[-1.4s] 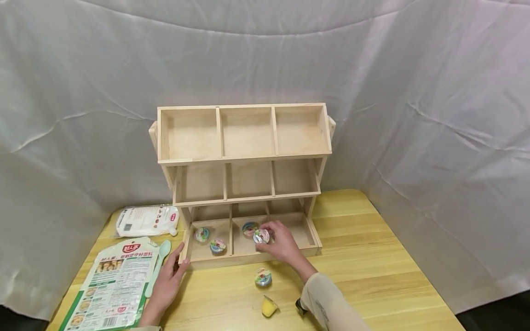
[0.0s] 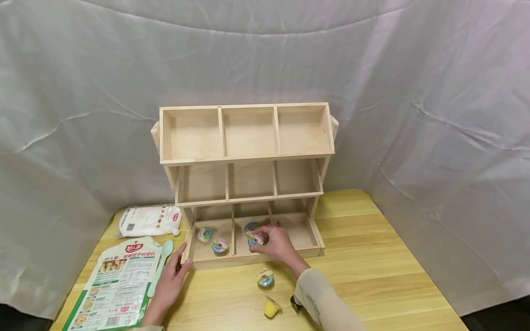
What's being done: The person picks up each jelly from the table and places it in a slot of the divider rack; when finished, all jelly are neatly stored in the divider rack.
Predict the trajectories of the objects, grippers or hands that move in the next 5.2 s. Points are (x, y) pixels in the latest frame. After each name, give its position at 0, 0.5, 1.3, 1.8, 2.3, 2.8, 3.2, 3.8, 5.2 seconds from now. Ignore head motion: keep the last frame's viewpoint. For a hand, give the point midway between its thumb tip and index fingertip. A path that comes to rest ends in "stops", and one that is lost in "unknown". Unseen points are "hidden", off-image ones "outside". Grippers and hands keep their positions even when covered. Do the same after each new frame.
orange jelly cup with colorful lid: (266, 279) (266, 279) (266, 279) (266, 279) (266, 279) (266, 279) (266, 279) (266, 278) (274, 254)
right hand: (253, 242) (253, 242) (253, 243) (252, 242) (260, 239) (265, 252) (262, 269) (260, 279) (270, 254)

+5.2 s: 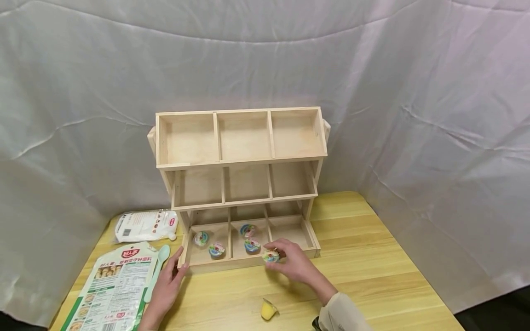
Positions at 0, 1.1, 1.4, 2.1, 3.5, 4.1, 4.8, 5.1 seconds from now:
orange jelly cup with colorful lid: (271, 257) (292, 230) (293, 227) (295, 225) (295, 227) stops
right hand: (267, 256) (288, 228) (291, 226) (292, 223) (292, 227) (292, 226) (292, 228) (282, 237)

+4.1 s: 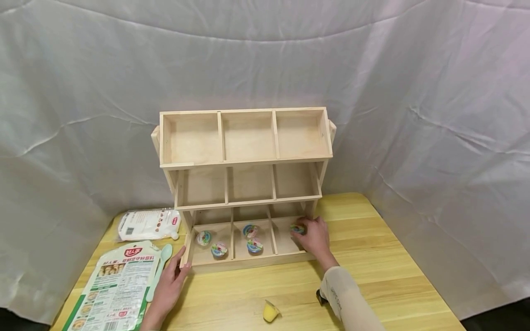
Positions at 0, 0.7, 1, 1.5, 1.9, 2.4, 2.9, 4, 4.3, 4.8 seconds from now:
yellow jelly cup with colorful lid: (271, 312) (271, 312) (271, 312) (271, 312) (271, 312) (270, 312) (269, 312) (269, 290) (270, 278) (274, 267)
right hand: (295, 228) (295, 229) (286, 239) (267, 275) (266, 296) (267, 304) (268, 307) (268, 287) (270, 276) (275, 265)

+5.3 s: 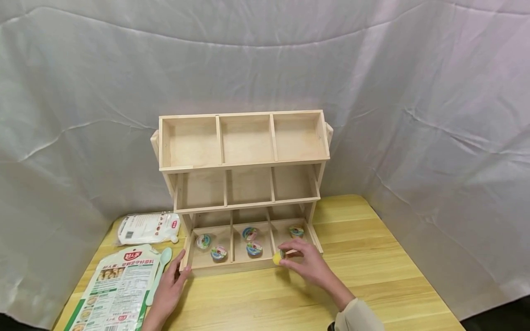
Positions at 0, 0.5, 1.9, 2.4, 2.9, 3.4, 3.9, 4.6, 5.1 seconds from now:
yellow jelly cup with colorful lid: (279, 257) (285, 246) stops
right hand: (281, 256) (286, 245) (285, 241) (283, 243) (284, 243) (283, 244) (282, 244) (285, 242) (296, 244)

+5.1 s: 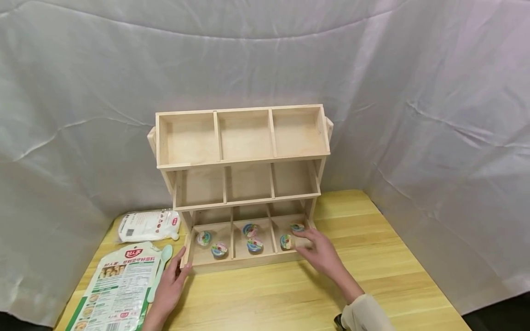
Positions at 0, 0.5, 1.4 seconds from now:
right hand: (296, 241) (307, 240) (310, 242)

